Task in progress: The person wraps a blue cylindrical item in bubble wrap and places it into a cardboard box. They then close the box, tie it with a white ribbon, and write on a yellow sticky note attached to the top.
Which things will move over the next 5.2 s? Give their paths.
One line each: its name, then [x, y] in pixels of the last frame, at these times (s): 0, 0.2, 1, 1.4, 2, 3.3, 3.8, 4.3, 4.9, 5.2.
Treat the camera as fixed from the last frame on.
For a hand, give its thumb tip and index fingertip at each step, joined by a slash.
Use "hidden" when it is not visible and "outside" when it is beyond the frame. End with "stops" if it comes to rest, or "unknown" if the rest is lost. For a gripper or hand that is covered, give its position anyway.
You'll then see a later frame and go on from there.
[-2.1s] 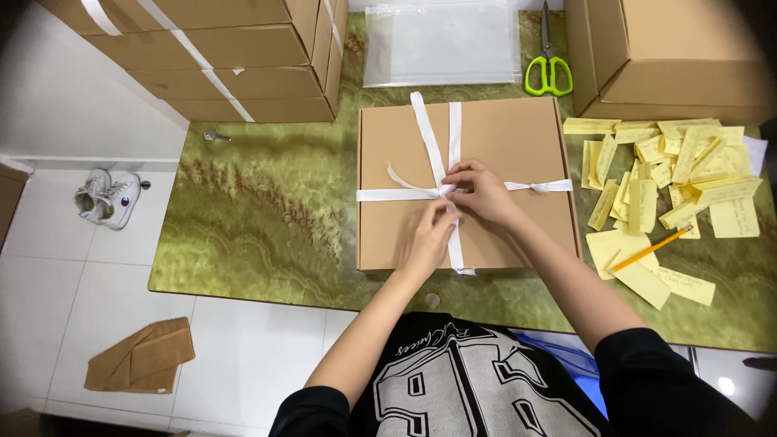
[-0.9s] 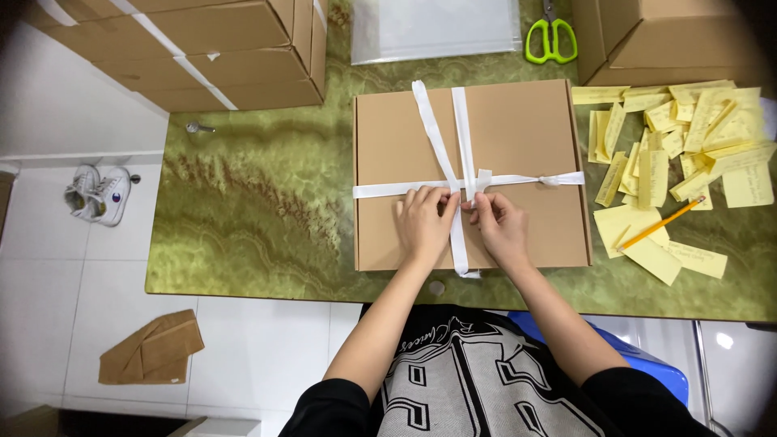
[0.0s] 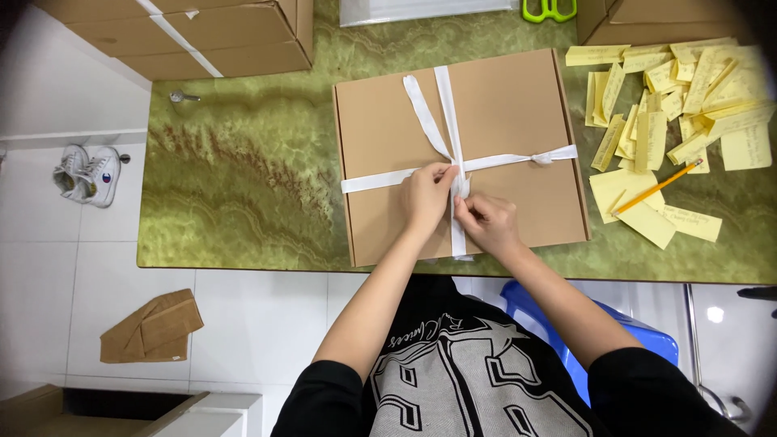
flat brown cardboard box: [458, 161] [460, 166] [456, 140] stops
white ribbon: [459, 178] [462, 180] [453, 149] [454, 143] [454, 151] [437, 139] [444, 138] stops
left hand: [456, 168]/[456, 171] [464, 165]/[456, 163] [454, 134]/[447, 132] [457, 132]/[448, 132] [441, 126]/[438, 124] [420, 132]/[422, 125] [437, 136]/[441, 127] [441, 145]/[438, 138] [441, 137]/[437, 136] [442, 135]/[439, 131]
right hand: [459, 198]/[463, 216] [461, 202]/[464, 219] [481, 178]/[472, 188] [449, 107]/[456, 109] [466, 165]/[466, 168] [456, 76]/[464, 73] [449, 91]/[454, 87] [454, 83]/[459, 77] [452, 90]/[455, 84] [453, 96]/[455, 91]

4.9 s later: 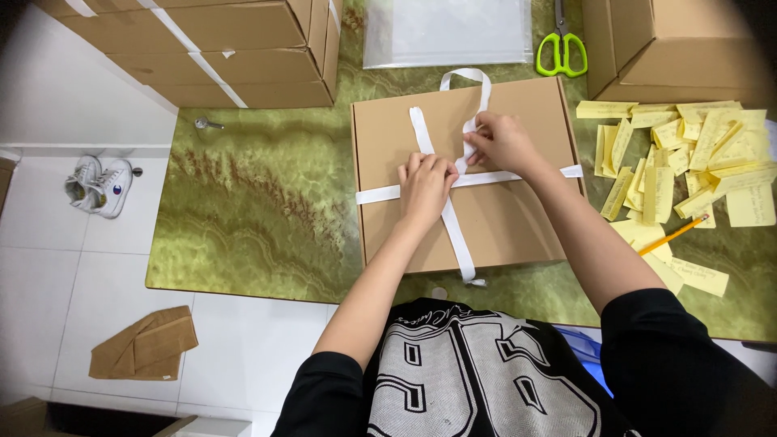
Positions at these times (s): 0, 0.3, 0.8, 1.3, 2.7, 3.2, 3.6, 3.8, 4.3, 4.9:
white ribbon: [459, 177] [463, 178] [465, 180] [467, 190] [467, 183] [473, 171] [477, 173] [477, 173] [476, 173] [475, 183]
left hand: [456, 178]/[451, 178] [457, 177]/[455, 173] [473, 204]/[466, 196] [475, 225]/[465, 200] [453, 170]/[450, 152] [459, 100]/[461, 82] [464, 85]/[467, 88] [461, 93]/[455, 106] [465, 103]/[477, 97] [459, 162]/[473, 148]
right hand: [468, 135]/[471, 129] [468, 140]/[471, 135] [464, 159]/[466, 148] [484, 205]/[474, 202] [459, 138]/[471, 136] [489, 78]/[486, 83] [502, 50]/[496, 52] [497, 61]/[490, 63] [497, 141]/[508, 124] [483, 194]/[485, 191]

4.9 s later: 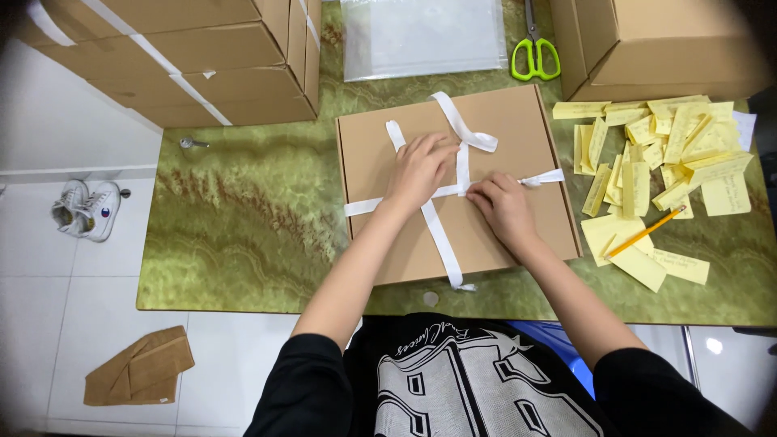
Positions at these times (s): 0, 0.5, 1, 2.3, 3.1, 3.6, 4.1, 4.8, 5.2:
white ribbon: [461, 186] [468, 186] [474, 183] [462, 199] [462, 216] [462, 212] [458, 204] stops
left hand: [444, 166]/[457, 151] [463, 196]/[462, 192] [467, 189]/[465, 193] [437, 213]/[424, 209] [442, 226]/[439, 227] [429, 183]/[433, 179] [443, 187]/[443, 181] [445, 205]/[449, 192] [448, 185]/[446, 183]
right hand: [470, 196]/[472, 192] [473, 194]/[479, 193] [480, 197]/[479, 191] [489, 242]/[483, 251] [466, 226]/[458, 227] [473, 253]/[462, 254] [454, 234]/[447, 234] [462, 244]/[454, 245] [460, 237]/[454, 236]

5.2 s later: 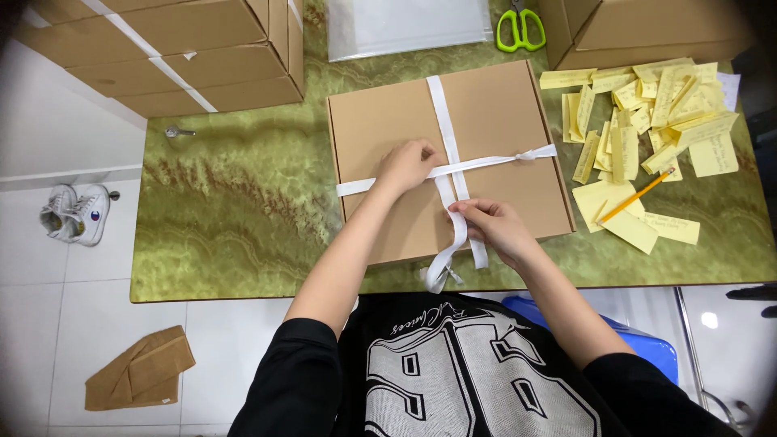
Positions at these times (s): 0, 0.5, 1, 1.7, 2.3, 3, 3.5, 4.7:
flat brown cardboard box: [447, 163] [447, 163] [447, 163] [447, 163] [447, 158] [458, 181] [472, 185] [466, 189]
white ribbon: [450, 176] [450, 173] [441, 169] [444, 160] [451, 162] [460, 184] [472, 195] [463, 204]
left hand: [439, 157]/[437, 156] [437, 160]/[440, 157] [444, 101]/[439, 95] [455, 176]/[450, 175] [466, 167]/[449, 173] [462, 195]/[457, 182] [462, 201]/[477, 197] [455, 203]/[465, 196]
right hand: [452, 206]/[446, 206] [451, 193]/[444, 193] [438, 147]/[445, 135] [429, 107]/[430, 115] [438, 109]/[435, 112] [465, 130]/[463, 136] [500, 154]/[503, 175] [489, 232]/[491, 231]

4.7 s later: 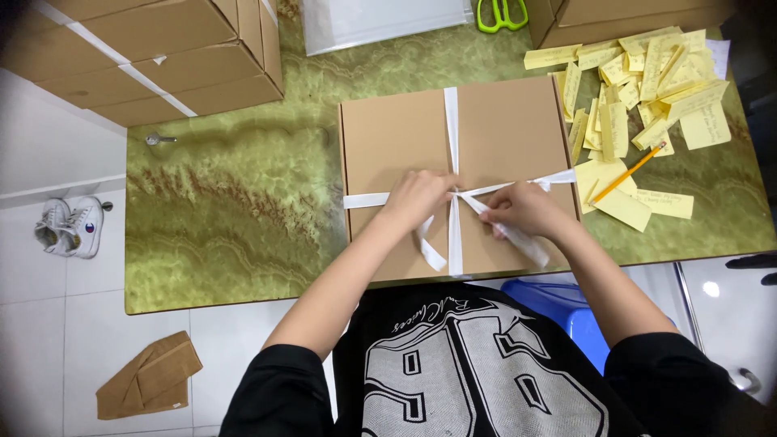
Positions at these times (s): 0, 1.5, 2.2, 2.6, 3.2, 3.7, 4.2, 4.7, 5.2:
flat brown cardboard box: [459, 178] [439, 182] stops
white ribbon: [456, 194] [434, 203] [435, 202] [436, 201] [435, 197] [439, 195] [439, 195] [441, 201] [443, 195]
left hand: [449, 194]/[459, 186] [441, 190]/[437, 202] [439, 192]/[443, 191] [436, 199]/[445, 189] [446, 207]/[447, 188] [449, 201]/[448, 190] [445, 195]/[447, 186] [446, 198]/[453, 193] [442, 206]/[446, 198]
right hand: [485, 222]/[487, 220] [448, 200]/[445, 213] [437, 205]/[432, 199] [438, 204]/[433, 195] [446, 204]/[431, 195] [444, 204]/[460, 191] [445, 202]/[450, 193] [447, 204]/[441, 201] [450, 190]/[448, 186]

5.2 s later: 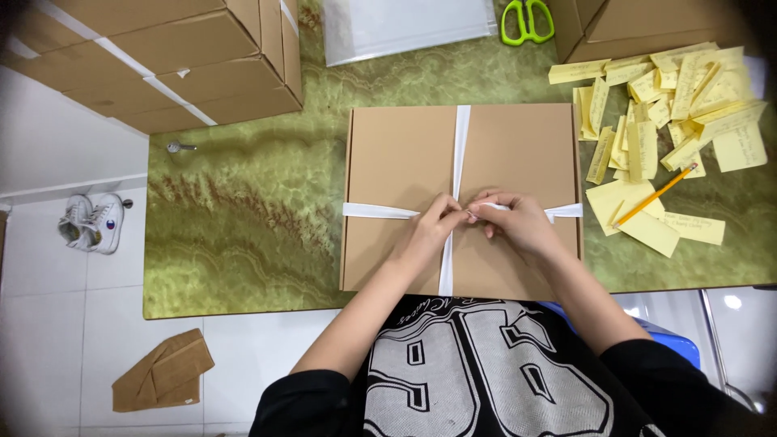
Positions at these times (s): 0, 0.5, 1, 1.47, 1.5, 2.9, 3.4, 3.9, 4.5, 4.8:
left hand: [460, 225]/[464, 217] [454, 218]/[464, 217] [448, 219]/[449, 216] [440, 237]/[441, 235] [444, 241]/[446, 237] [476, 217]/[473, 192] [464, 196]/[469, 191] [457, 186]/[458, 186] [448, 197]/[440, 188] [439, 224]/[431, 208]
right hand: [469, 209]/[466, 205] [472, 215]/[467, 213] [487, 210]/[485, 206] [488, 188]/[488, 186] [483, 188]/[481, 185] [486, 194]/[486, 194] [480, 207]/[479, 197] [471, 231]/[471, 232] [489, 192]/[491, 187] [461, 206]/[455, 199]

